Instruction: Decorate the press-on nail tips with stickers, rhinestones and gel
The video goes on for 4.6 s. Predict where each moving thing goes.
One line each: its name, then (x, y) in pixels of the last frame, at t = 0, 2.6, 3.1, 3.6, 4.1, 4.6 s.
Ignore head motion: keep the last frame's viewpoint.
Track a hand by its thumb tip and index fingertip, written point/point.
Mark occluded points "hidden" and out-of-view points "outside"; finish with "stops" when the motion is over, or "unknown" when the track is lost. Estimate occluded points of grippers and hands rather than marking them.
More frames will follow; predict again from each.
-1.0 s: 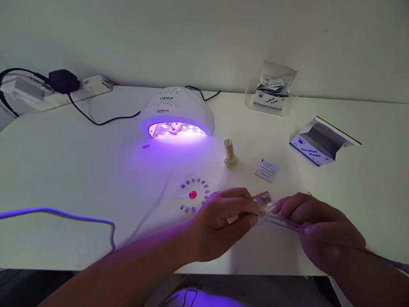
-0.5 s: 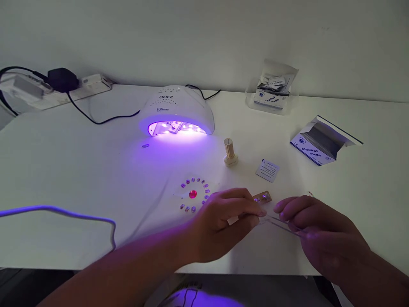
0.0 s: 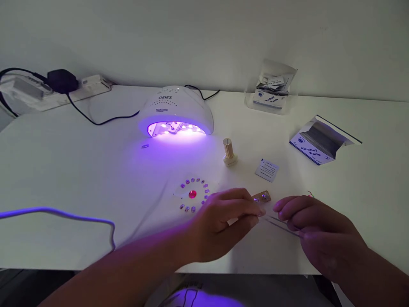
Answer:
long blue-grey tweezers: hidden (299, 240) (300, 240) (301, 239) (302, 239) (335, 234)
small clear sticker sheet: (266, 214) (264, 222) stops
left hand: (256, 214)/(268, 220) (256, 218)/(264, 223) (249, 221)/(248, 221) (254, 220)/(263, 226) (256, 217)/(267, 225) (255, 219)/(264, 230)

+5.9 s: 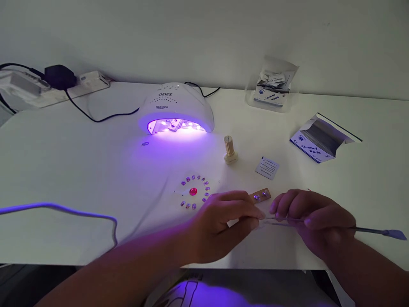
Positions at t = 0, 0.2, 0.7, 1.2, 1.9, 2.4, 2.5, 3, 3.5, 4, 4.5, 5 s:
long blue-grey tweezers: (334, 227) (330, 221) (330, 219) (326, 218) (362, 202) (315, 180) (316, 180) (314, 179) (313, 178) stops
small clear sticker sheet: (265, 223) (263, 223) (262, 220) (259, 218) (199, 183) stops
left hand: (256, 216)/(267, 225) (255, 217)/(268, 224) (255, 213)/(263, 214) (252, 212)/(261, 213) (197, 176)/(190, 151) (265, 201)/(265, 194) (266, 202)/(267, 196) (267, 193)/(263, 197) (266, 192)/(262, 196) (265, 196)/(263, 197) (267, 192)/(264, 196) (266, 192)/(263, 196)
right hand: (329, 237)/(310, 242) (327, 230)/(310, 233) (314, 220)/(302, 222) (314, 218)/(302, 226) (329, 199)/(323, 204) (298, 180)/(294, 185) (299, 181)/(294, 185) (296, 180)/(293, 184) (294, 182)/(291, 184) (295, 179)/(292, 181) stops

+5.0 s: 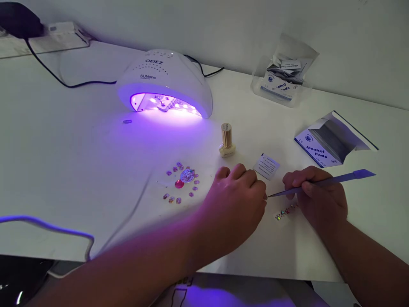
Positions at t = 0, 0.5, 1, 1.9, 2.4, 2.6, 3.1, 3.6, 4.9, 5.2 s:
long blue-grey tweezers: (321, 183) (321, 184) (321, 183) (322, 186) (325, 188) (326, 189) (324, 185) (323, 185) (324, 185) (333, 185)
left hand: (264, 195)/(259, 199) (262, 195)/(259, 199) (256, 200)/(262, 200) (263, 198)/(263, 198) (263, 196)/(263, 201) (263, 197)/(263, 201) (262, 202)/(263, 199) stops
right hand: (298, 185)/(295, 185) (298, 185)/(295, 186) (299, 185)/(294, 187) (299, 184)/(296, 190) (303, 186)/(298, 191) (303, 187)/(299, 192) (299, 185)/(297, 189) (298, 185)/(297, 187) (300, 184)/(297, 187) (309, 182)/(306, 187)

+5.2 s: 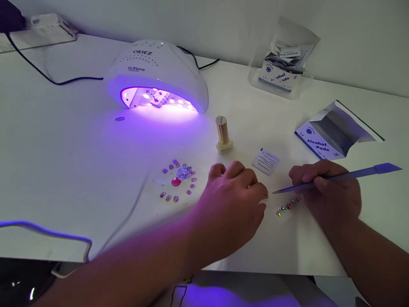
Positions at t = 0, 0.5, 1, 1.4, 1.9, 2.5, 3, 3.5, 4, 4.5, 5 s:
long blue-grey tweezers: (336, 179) (361, 182) (374, 184) (373, 184) (370, 182) (371, 182) (372, 181) (371, 181) (376, 180) (379, 181) (385, 183)
left hand: (259, 200)/(264, 199) (264, 193)/(268, 199) (268, 194)/(273, 200) (271, 194)/(274, 201) (270, 195)/(270, 200) (270, 191)/(265, 199) (269, 193)/(266, 198) (271, 192)/(272, 200) (274, 193)/(273, 199) (253, 196)/(277, 199) (259, 198)/(273, 200)
right hand: (311, 176)/(307, 181) (336, 178)/(326, 182) (336, 177)/(330, 182) (336, 177)/(328, 182) (334, 175)/(326, 182) (330, 175)/(327, 182) (329, 176)/(330, 181) (329, 176)/(328, 181) (333, 173)/(332, 180) (335, 175)/(335, 181) (340, 173)/(338, 181)

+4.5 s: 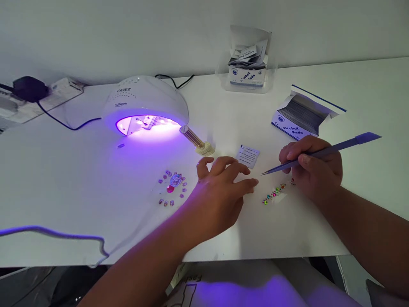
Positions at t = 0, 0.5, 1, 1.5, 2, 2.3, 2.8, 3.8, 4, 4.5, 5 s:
long blue-grey tweezers: hidden hidden hidden hidden (254, 169) (258, 176) (246, 192) stops
wooden holder strip with nail tips: hidden (249, 188) (228, 190) stops
cream gel bottle: (205, 149) (205, 149) (205, 149) (205, 149) (205, 149) (205, 149) (205, 149) (206, 152) (203, 154) (205, 150) (194, 155)
gold brush cap: (192, 136) (192, 136) (192, 136) (192, 136) (192, 136) (192, 136) (192, 136) (193, 139) (188, 141) (181, 136) (168, 144)
left hand: (232, 190)/(256, 188) (238, 191)/(252, 190) (206, 187)/(214, 171) (144, 185)/(147, 184) (138, 166)/(142, 160) (136, 162)/(141, 158) (142, 164)/(146, 158) (156, 166)/(164, 159) (185, 167)/(187, 149) (204, 156)/(205, 152) (193, 162)/(193, 158)
right hand: (294, 155)/(292, 161) (296, 153)/(294, 160) (300, 154)/(294, 159) (290, 156)/(286, 156) (270, 159)/(260, 153) (270, 159)/(259, 156) (271, 162)/(256, 159) (198, 149)/(198, 129) (191, 147)/(192, 140) (186, 138)/(189, 139) (173, 146)/(181, 147)

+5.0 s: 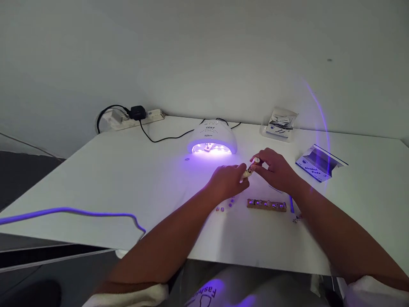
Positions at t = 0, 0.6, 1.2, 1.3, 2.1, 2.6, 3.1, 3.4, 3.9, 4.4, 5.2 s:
cream gel bottle: (246, 174) (248, 179) (250, 178) (249, 178) (250, 178) (249, 178) (249, 179) (249, 178) (249, 179) (249, 179) (253, 186)
gold brush cap: (254, 164) (260, 166) (270, 181) (265, 184) (262, 183) (261, 185) (264, 185) (262, 185) (263, 185) (273, 175) (278, 173)
left hand: (244, 179)/(243, 176) (245, 183)/(243, 181) (249, 183)/(247, 181) (249, 183)/(247, 181) (248, 183)/(246, 182) (248, 183)/(245, 182) (248, 183)/(245, 181) (248, 183)/(245, 182) (248, 183)/(246, 181) (248, 184)/(246, 181) (247, 188)/(243, 186)
right hand: (251, 165)/(252, 167) (259, 165)/(258, 168) (268, 178)/(265, 179) (263, 184)/(262, 185) (260, 184)/(259, 185) (260, 185)/(258, 186) (262, 184)/(260, 185) (261, 185)/(259, 186) (261, 184)/(260, 184) (272, 174)/(269, 173) (280, 175)/(275, 169)

